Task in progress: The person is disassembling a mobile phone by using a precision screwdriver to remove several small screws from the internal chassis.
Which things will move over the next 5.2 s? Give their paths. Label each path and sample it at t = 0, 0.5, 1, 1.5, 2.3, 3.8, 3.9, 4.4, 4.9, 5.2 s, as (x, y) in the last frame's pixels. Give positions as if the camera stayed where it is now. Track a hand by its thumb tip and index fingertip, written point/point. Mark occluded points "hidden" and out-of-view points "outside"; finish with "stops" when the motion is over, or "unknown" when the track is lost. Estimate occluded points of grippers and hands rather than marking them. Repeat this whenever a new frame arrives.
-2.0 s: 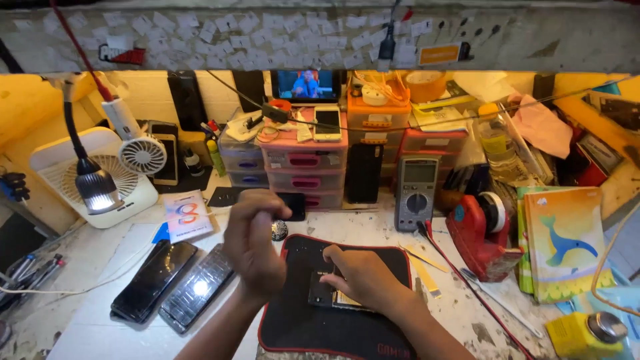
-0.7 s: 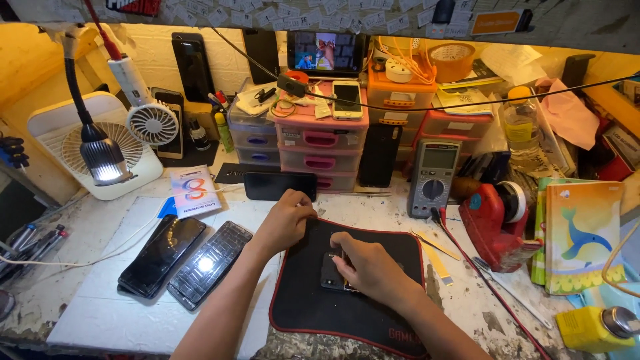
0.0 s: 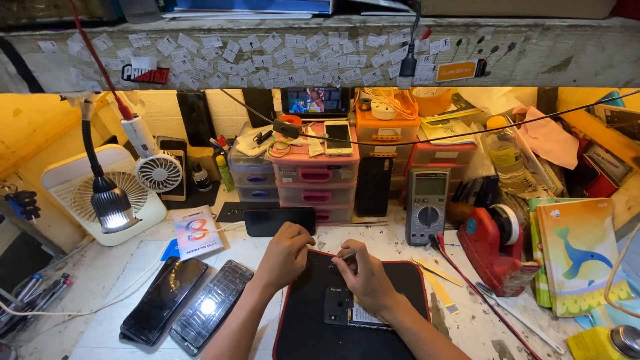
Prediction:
left hand: (304, 243)/(313, 243) (302, 244)/(312, 245) (301, 241)/(311, 245) (303, 241)/(312, 245) (329, 259)/(330, 257) (330, 263)/(329, 260) (329, 263)/(329, 260) (327, 268)/(327, 266) stops
right hand: (333, 265)/(341, 249) (334, 262)/(342, 251) (337, 258)/(344, 252) (333, 260)/(338, 255) (346, 261)/(357, 251) (342, 266)/(351, 256) (342, 265)/(351, 255) (341, 269)/(348, 256) stops

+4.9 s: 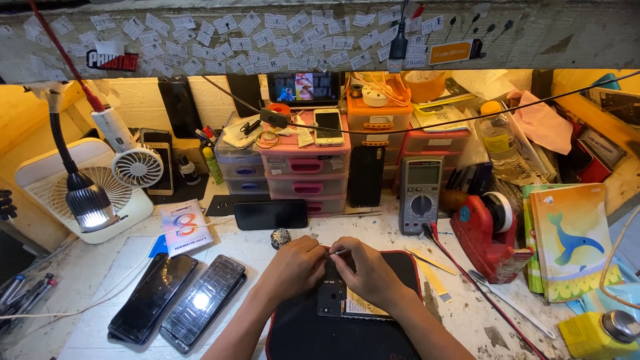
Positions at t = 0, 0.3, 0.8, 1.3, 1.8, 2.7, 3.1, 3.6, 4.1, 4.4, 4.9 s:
silver precision screwdriver: (341, 251) (341, 248) (343, 247) (344, 245) (342, 248) (340, 280) (340, 282) (338, 286) stops
left hand: (322, 261)/(320, 261) (322, 261)/(318, 261) (322, 264)/(317, 264) (322, 264)/(319, 264) (326, 264)/(324, 263) (309, 243)/(320, 233) stops
right hand: (333, 263)/(335, 247) (335, 260)/(337, 244) (333, 258)/(341, 243) (335, 257)/(342, 240) (337, 258)/(342, 240) (334, 288)/(333, 278) (333, 291)/(330, 282) (331, 292)/(328, 282) (328, 301)/(334, 286) (334, 303)/(334, 288) (330, 303)/(328, 287)

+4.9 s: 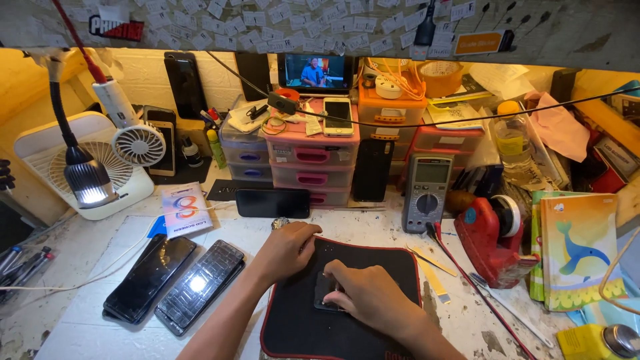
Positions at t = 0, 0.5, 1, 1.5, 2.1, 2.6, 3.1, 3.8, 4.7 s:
silver precision screwdriver: (336, 282) (340, 277) (336, 280) (344, 269) (336, 251) (346, 241) (340, 238) (346, 235) (333, 236)
left hand: (313, 239)/(320, 229) (312, 238)/(319, 229) (310, 237)/(317, 228) (306, 236)/(315, 229) (307, 236)/(315, 227) (294, 231)/(314, 223) (294, 230)/(312, 228) (296, 230)/(311, 229) (300, 234)/(310, 232)
right hand: (329, 299)/(329, 282) (327, 297)/(334, 272) (330, 297)/(332, 281) (332, 290)/(333, 269) (328, 259)/(336, 245) (337, 248)/(346, 229) (334, 241)/(341, 234) (342, 238)/(348, 230) (331, 240)/(339, 239)

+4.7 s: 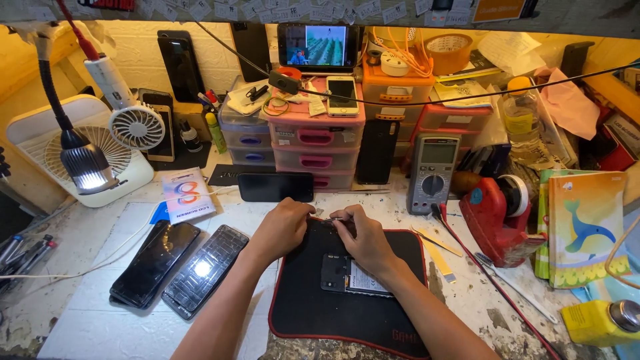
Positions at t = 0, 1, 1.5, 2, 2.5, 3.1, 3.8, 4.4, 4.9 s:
silver precision screwdriver: (337, 219) (348, 214) (359, 208) (361, 212) (360, 213) (365, 214) (364, 215) (356, 223) (349, 229)
left hand: (303, 217)/(313, 215) (320, 217)/(323, 214) (324, 216)/(324, 214) (326, 221)/(325, 220) (325, 223)/(326, 220) (330, 227)/(331, 226) (332, 228)/(333, 224) (309, 205)/(312, 205) (308, 201)/(308, 207)
right hand: (335, 222)/(343, 221) (347, 219)/(361, 213) (356, 209)/(376, 202) (358, 208)/(376, 198) (355, 214)/(378, 192) (358, 214)/(387, 188) (355, 215)/(381, 188) (342, 233)/(356, 207) (338, 241)/(340, 213)

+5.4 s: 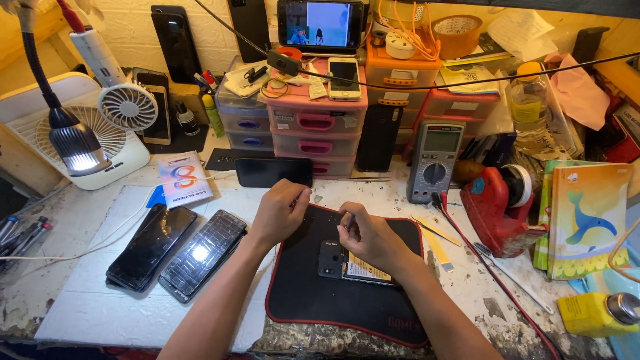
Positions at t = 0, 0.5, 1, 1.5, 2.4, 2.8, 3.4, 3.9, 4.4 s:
silver precision screwdriver: (350, 222) (342, 222) (345, 223) (340, 222) (350, 219) (345, 220) (339, 225) (336, 213) (332, 210)
left hand: (310, 189)/(310, 195) (309, 190)/(309, 195) (309, 194)/(309, 198) (310, 196)/(310, 199) (311, 197)/(310, 204) (310, 195)/(308, 204) (307, 194)/(308, 196) (294, 197)/(308, 208) (290, 192)/(303, 200)
right hand: (341, 233)/(338, 212) (335, 234)/(333, 214) (335, 235)/(336, 213) (324, 237)/(337, 212) (334, 234)/(341, 207) (340, 235)/(336, 209) (336, 235)/(331, 217) (333, 218)/(339, 209) (328, 215)/(335, 210)

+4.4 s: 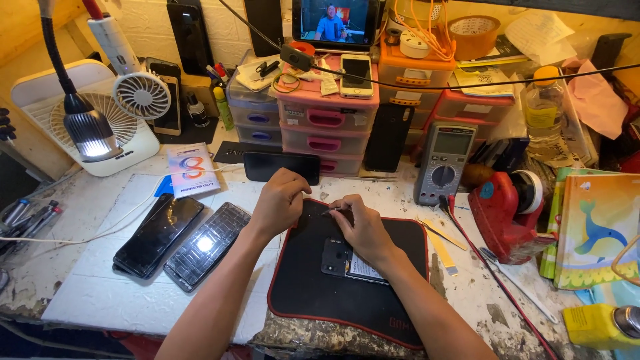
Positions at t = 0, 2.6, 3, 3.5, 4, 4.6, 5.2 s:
silver precision screwdriver: (338, 208) hidden (361, 218) (351, 245) (347, 241) (343, 246) (348, 243)
left hand: (296, 188)/(310, 196) (335, 224)/(339, 218) (324, 217)/(343, 208) (313, 207)/(328, 202) stops

